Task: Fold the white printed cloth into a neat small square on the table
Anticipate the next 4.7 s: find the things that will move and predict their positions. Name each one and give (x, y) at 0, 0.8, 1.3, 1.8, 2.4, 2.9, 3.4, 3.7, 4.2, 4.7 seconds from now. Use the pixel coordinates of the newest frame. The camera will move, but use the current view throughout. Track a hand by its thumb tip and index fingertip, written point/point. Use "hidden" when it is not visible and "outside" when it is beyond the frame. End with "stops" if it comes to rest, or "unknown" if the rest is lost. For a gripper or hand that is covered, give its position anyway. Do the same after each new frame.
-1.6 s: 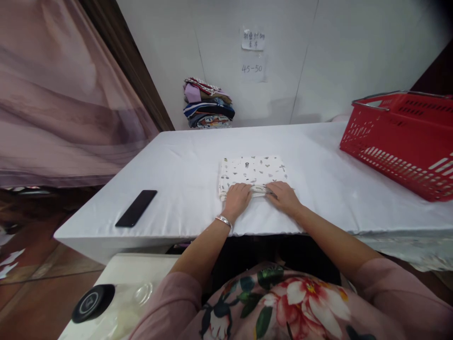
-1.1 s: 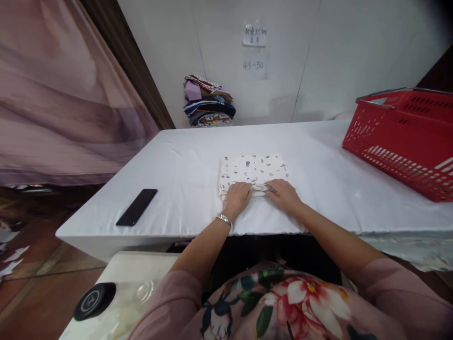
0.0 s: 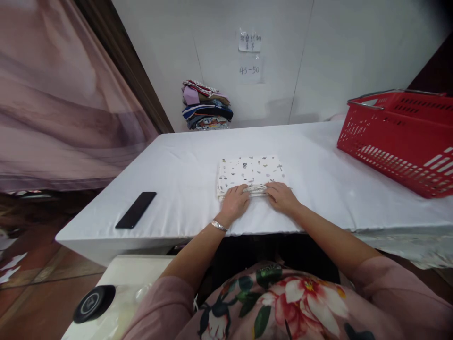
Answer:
white printed cloth: (251, 176) (251, 176) (251, 176) (250, 176) (250, 176) (250, 176) (251, 177) (251, 177) (251, 179) (262, 179)
left hand: (248, 199)/(250, 195) (247, 195)/(249, 183) (245, 192)/(249, 191) (245, 198)/(250, 193) (245, 196)/(249, 190) (245, 194)/(248, 191) (241, 198)/(243, 192) (229, 199)/(228, 196) (220, 188)/(216, 189) (236, 200)/(234, 200)
right hand: (269, 196)/(264, 193) (267, 192)/(262, 184) (268, 190)/(261, 184) (268, 194)/(261, 189) (270, 192)/(262, 187) (270, 193)/(262, 187) (272, 195)/(264, 192) (273, 196)/(264, 192) (281, 176)/(283, 172) (290, 176)/(292, 166)

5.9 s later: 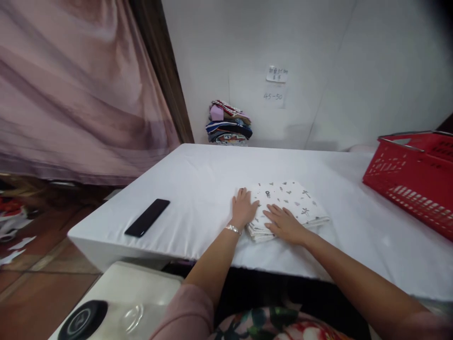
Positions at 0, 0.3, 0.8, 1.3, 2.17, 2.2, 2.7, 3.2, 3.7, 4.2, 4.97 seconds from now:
white printed cloth: (283, 208) (278, 210) (277, 210) (279, 208) (294, 194) stops
left hand: (258, 201)/(252, 192) (256, 201)/(250, 192) (256, 201)/(251, 192) (256, 201)/(251, 191) (251, 198)/(254, 193) (251, 197)/(253, 191) (252, 188)/(254, 180) (251, 187)/(256, 185) (249, 187)/(255, 184) (253, 187)/(258, 183) (291, 221)/(294, 217)
right hand: (266, 224)/(263, 212) (272, 198)/(271, 186) (283, 191)/(283, 185) (298, 196)/(302, 190) (275, 216)/(274, 214) (275, 218)/(275, 215) (282, 225)/(280, 217) (287, 225)/(280, 221) (287, 226)/(281, 223) (286, 226)/(280, 223) (310, 212)/(305, 204)

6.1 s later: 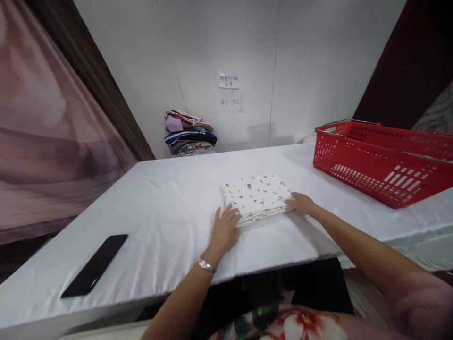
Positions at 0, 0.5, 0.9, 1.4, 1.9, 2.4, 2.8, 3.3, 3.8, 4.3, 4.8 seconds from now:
left hand: (234, 228)/(243, 217) (228, 226)/(231, 217) (234, 222)/(238, 216) (241, 223)/(244, 221) (250, 221)/(252, 218) (248, 221)/(250, 222) (247, 223)/(255, 219) (250, 228)/(256, 223) (221, 215)/(218, 217) (218, 218)/(217, 224) (218, 217)/(217, 212)

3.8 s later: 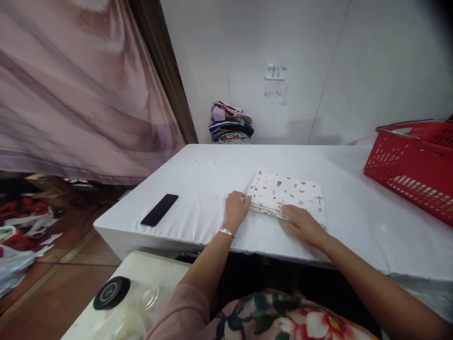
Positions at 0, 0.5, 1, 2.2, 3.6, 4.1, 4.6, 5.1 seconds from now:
white printed cloth: (286, 197) (284, 197) (284, 197) (284, 197) (286, 198) (287, 197) (294, 199) (296, 199)
left hand: (249, 197)/(247, 198) (246, 199)/(244, 204) (246, 199)/(246, 194) (268, 197)/(264, 189) (269, 191)/(263, 187) (258, 198)/(254, 195) (269, 196)/(267, 188) (270, 193)/(267, 185)

